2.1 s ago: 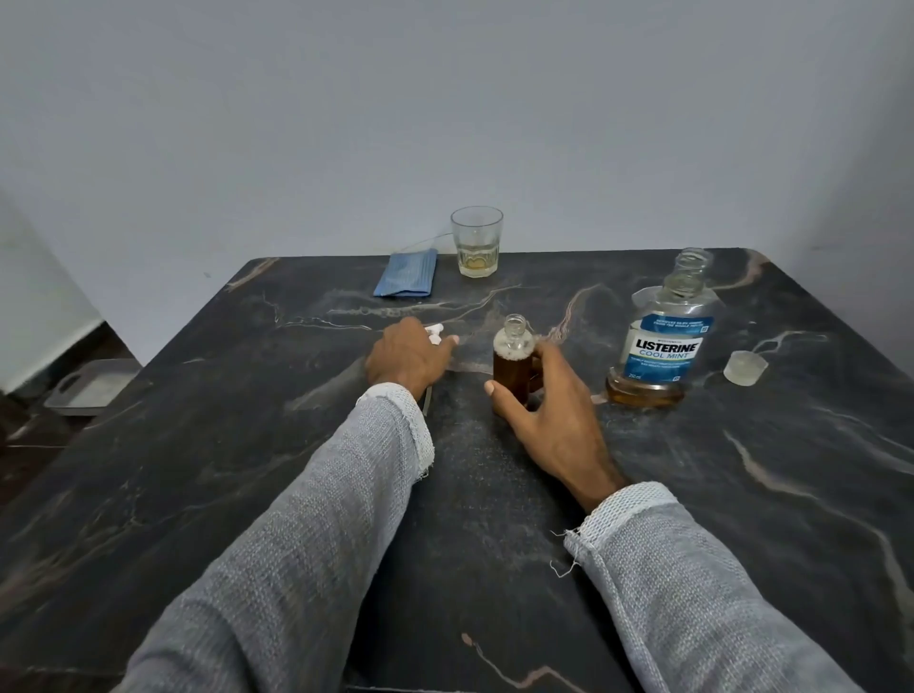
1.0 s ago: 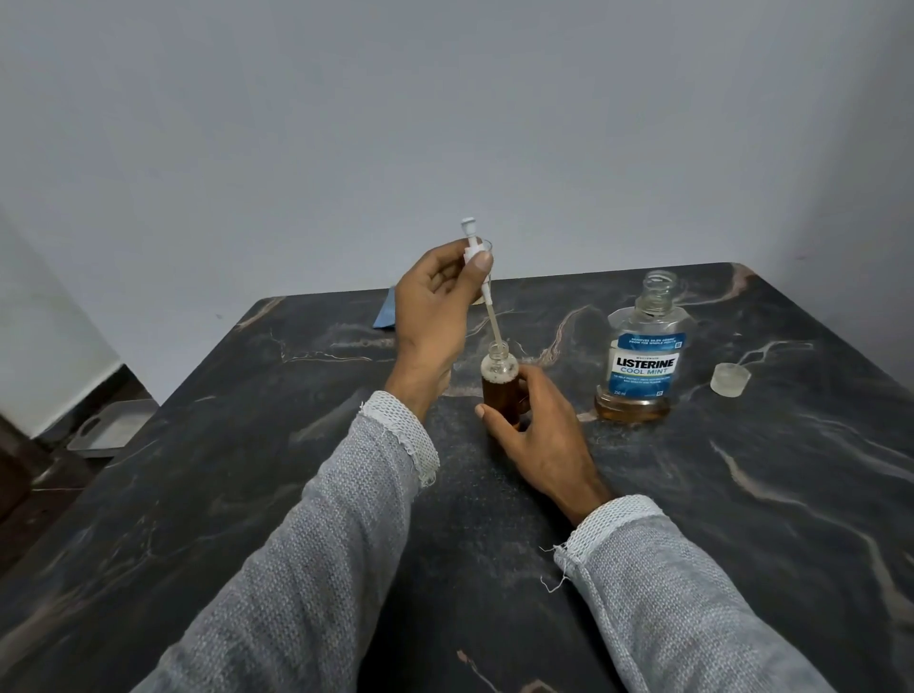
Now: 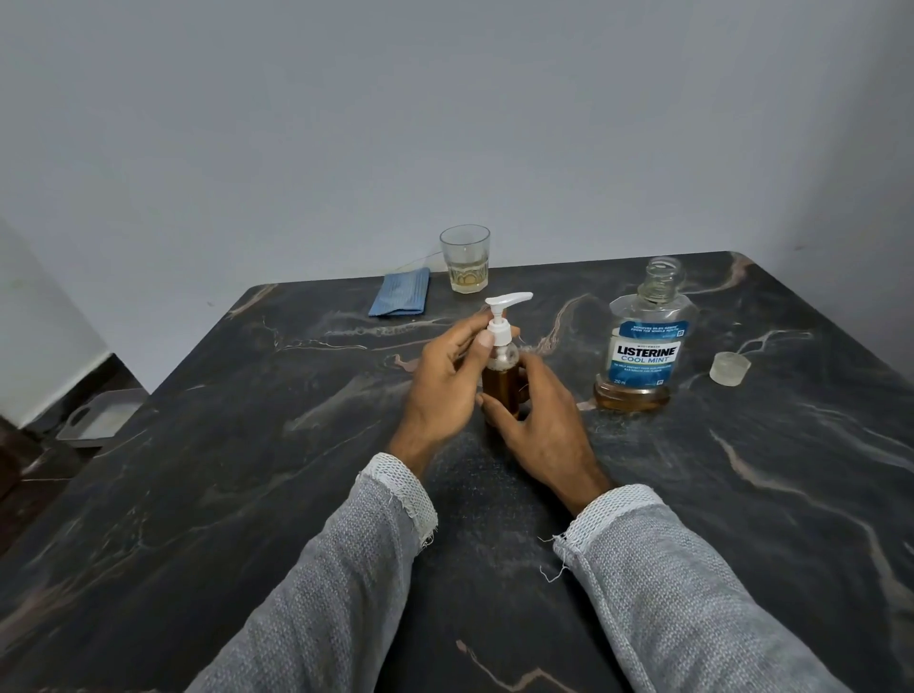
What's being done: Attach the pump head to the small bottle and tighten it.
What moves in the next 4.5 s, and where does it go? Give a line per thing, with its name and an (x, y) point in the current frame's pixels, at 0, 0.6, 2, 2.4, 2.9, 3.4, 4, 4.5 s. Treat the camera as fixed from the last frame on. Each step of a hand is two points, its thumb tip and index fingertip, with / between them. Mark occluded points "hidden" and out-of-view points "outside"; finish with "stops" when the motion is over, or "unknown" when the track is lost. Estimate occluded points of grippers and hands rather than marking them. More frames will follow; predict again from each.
left hand: (488, 332)/(494, 312) (504, 331)/(499, 315) (509, 335)/(510, 321) (503, 338)/(514, 326) (513, 336)/(497, 328) (506, 337)/(496, 330) (474, 337)/(459, 320) (567, 385)/(562, 365)
right hand: (478, 395)/(503, 355) (477, 398)/(501, 357) (477, 398)/(499, 359) (478, 394)/(499, 355) (478, 395)/(496, 367) (479, 395)/(495, 370) (471, 400)/(501, 354) (593, 392)/(606, 402)

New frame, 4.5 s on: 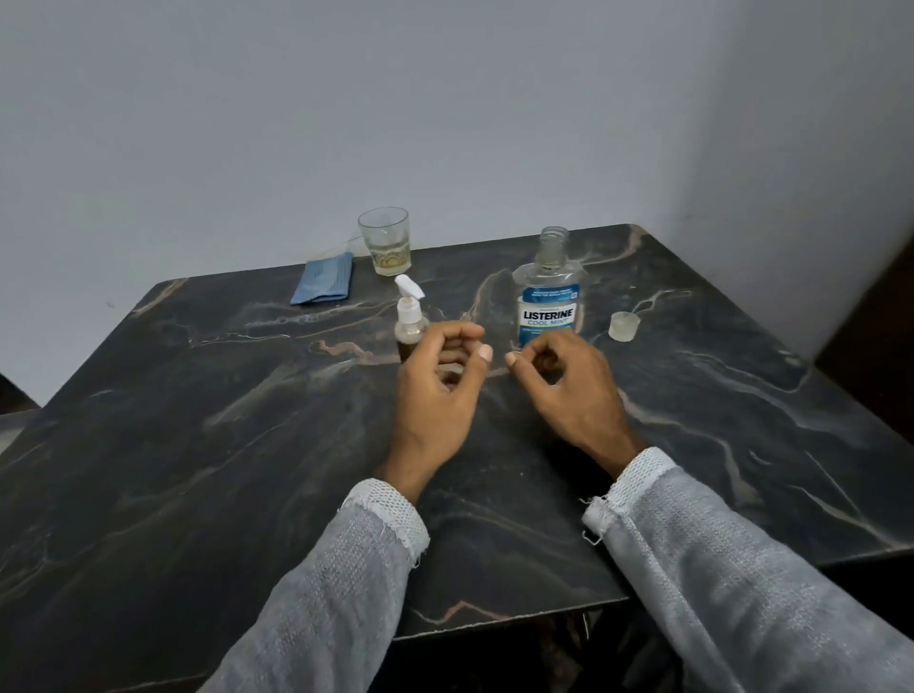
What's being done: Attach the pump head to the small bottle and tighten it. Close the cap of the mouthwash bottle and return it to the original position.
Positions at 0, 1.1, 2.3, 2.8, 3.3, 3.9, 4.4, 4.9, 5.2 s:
Listerine mouthwash bottle: (548, 306) (559, 317) stops
translucent mouthwash cap: (623, 326) (624, 273) (568, 244) stops
left hand: (485, 349)/(480, 331) (562, 349)/(544, 321) (568, 352)/(548, 321) stops
right hand: (511, 354)/(524, 363) (608, 287)/(629, 240) (538, 264)/(567, 247) (553, 255)/(556, 243) (546, 258)/(556, 246) (548, 248)/(558, 239) (542, 253)/(568, 252) (541, 248)/(568, 247) (546, 254)/(563, 242)

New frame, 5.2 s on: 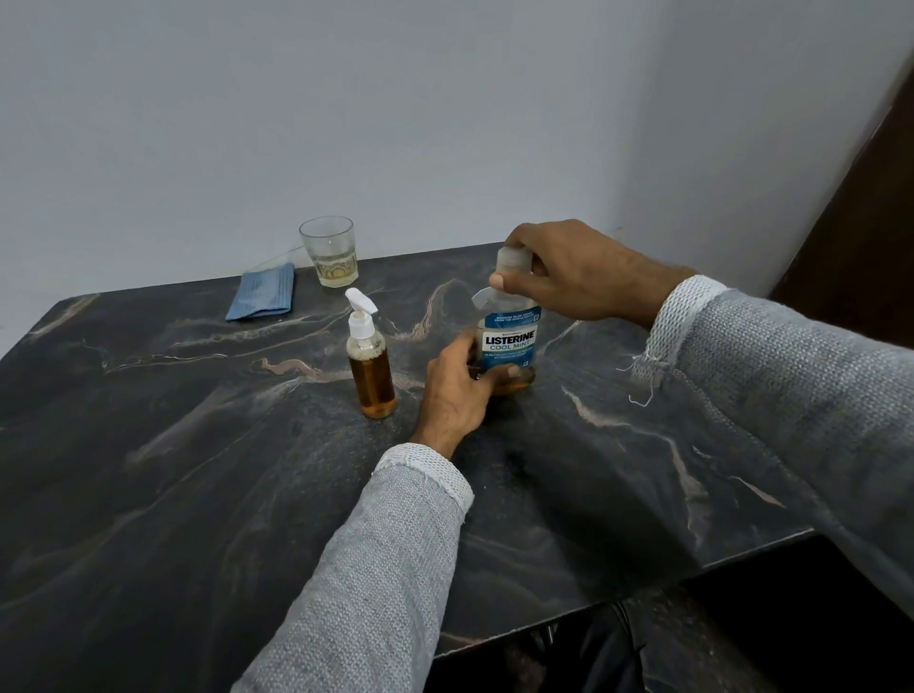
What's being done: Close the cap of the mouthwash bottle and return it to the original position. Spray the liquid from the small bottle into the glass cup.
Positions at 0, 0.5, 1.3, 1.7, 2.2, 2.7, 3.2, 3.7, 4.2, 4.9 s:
white pump head: (360, 313) (360, 313) (360, 313) (360, 313) (360, 313) (360, 313) (361, 316) (360, 317) (394, 278) (408, 227)
small clear bottle of amber liquid: (371, 376) (371, 376) (371, 376) (371, 376) (371, 376) (371, 376) (375, 375) (369, 376) (399, 349) (410, 287)
Listerine mouthwash bottle: (507, 334) (505, 340) (595, 302) (622, 287) (625, 283) (625, 292) stops
translucent mouthwash cap: (514, 261) (512, 269) (608, 241) (638, 225) (638, 225) (652, 224) stops
left hand: (517, 365)/(495, 331) (506, 379)/(493, 336) (502, 366)/(492, 335) (507, 364)/(498, 333) (511, 366)/(499, 338) (457, 369)/(459, 363) (357, 370)/(357, 358) (326, 368)/(329, 362) (323, 319)/(321, 312) (355, 259)/(300, 241)
right hand: (490, 268)/(506, 256) (511, 321)/(529, 269) (570, 330)/(602, 309) (597, 312)/(632, 290) (597, 327)/(643, 299) (543, 344)/(571, 337) (363, 381)/(359, 326) (344, 377)/(369, 302) (369, 340)/(397, 244) (386, 274)/(410, 197)

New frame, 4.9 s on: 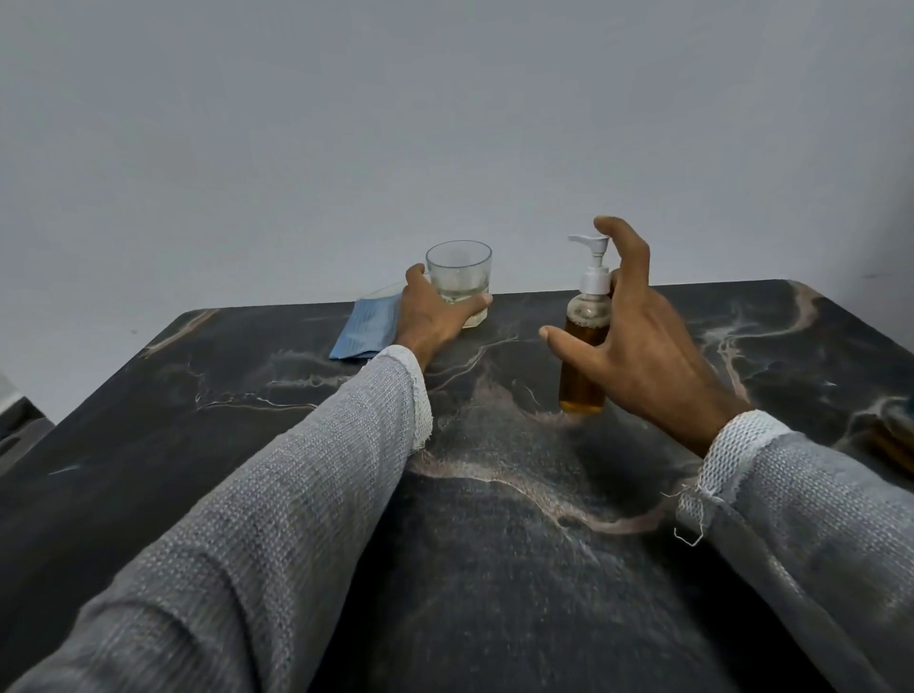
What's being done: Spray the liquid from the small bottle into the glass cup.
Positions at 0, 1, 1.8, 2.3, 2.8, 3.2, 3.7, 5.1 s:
white pump head: (596, 264) (649, 340) (520, 478) (463, 468) (525, 463) (509, 456) (545, 440) (716, 469)
small clear bottle of amber liquid: (584, 356) (645, 482) outside outside outside outside (549, 647) (681, 587)
glass cup: (460, 280) (467, 384) (475, 427) (461, 426) (469, 425) (471, 425) (469, 420) (465, 431)
left hand: (491, 293)/(426, 265) (510, 422)/(440, 340) (529, 470)/(444, 381) (521, 473)/(434, 378) (531, 475)/(428, 379) (534, 475)/(432, 378) (525, 471)/(421, 375) (515, 472)/(421, 384)
right hand: (543, 328)/(600, 218) (566, 396)/(634, 274) (496, 466)/(519, 347) (470, 445)/(481, 361) (508, 440)/(525, 370) (498, 436)/(512, 357) (477, 456)/(554, 323) (612, 531)/(679, 453)

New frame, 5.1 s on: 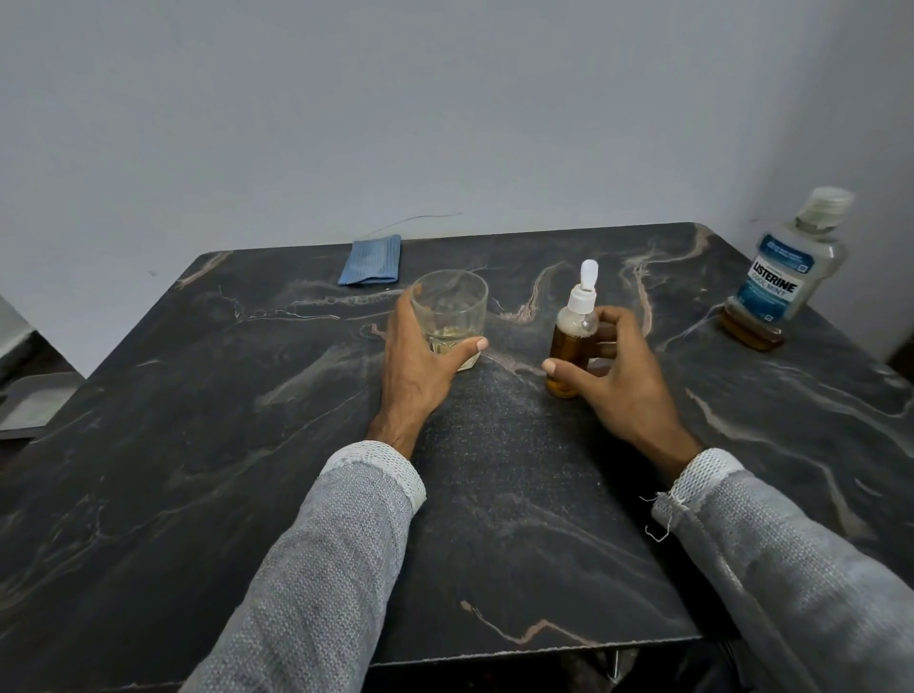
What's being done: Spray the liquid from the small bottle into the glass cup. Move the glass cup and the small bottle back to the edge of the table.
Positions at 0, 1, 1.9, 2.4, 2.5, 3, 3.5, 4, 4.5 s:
white pump head: (586, 287) (564, 257) (503, 178) (504, 174) (504, 175) (508, 170) stops
small clear bottle of amber liquid: (570, 351) (552, 322) (500, 227) (500, 222) (500, 222) (504, 217) stops
glass cup: (451, 316) (447, 305) (445, 227) stops
left hand: (486, 339)/(418, 287) (473, 344)/(428, 311) (464, 258)/(427, 238) (460, 252)/(425, 235) (457, 254)/(424, 236) stops
right hand: (545, 360)/(586, 313) (535, 346)/(559, 301) (487, 257)/(507, 224) (488, 249)/(509, 226) (487, 247)/(508, 226) (491, 242)/(511, 229) (495, 241)/(516, 231) stops

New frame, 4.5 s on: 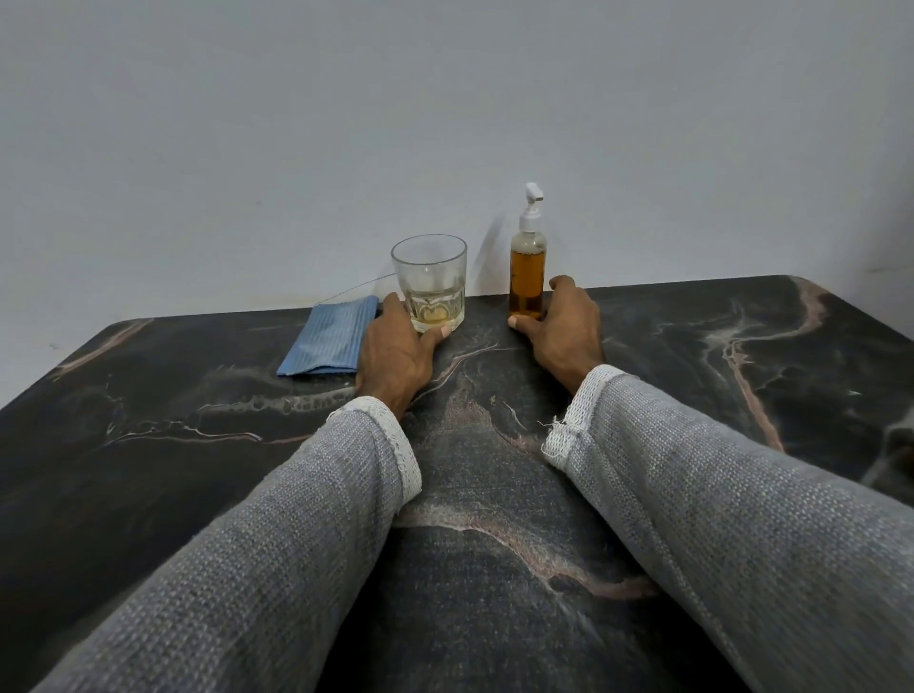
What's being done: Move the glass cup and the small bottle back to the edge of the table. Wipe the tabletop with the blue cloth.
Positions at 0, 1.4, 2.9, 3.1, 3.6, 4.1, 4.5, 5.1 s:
Listerine mouthwash bottle: outside outside (644, 259) (628, 249) stops
translucent mouthwash cap: outside outside (661, 173) (646, 166) (638, 166) (646, 161) stops
left hand: (448, 325)/(409, 307) (761, 603)/(697, 491) (583, 472)/(525, 367) (563, 463)/(521, 362) (561, 461)/(518, 357) (565, 452)/(511, 370) (397, 429)/(391, 380) (317, 443)/(313, 399)
right hand: (510, 314)/(547, 286) outside (630, 298)/(652, 265) (618, 289)/(638, 259) (616, 293)/(630, 262) (642, 288)/(662, 283) (379, 361)/(385, 325) (340, 361)/(335, 341)

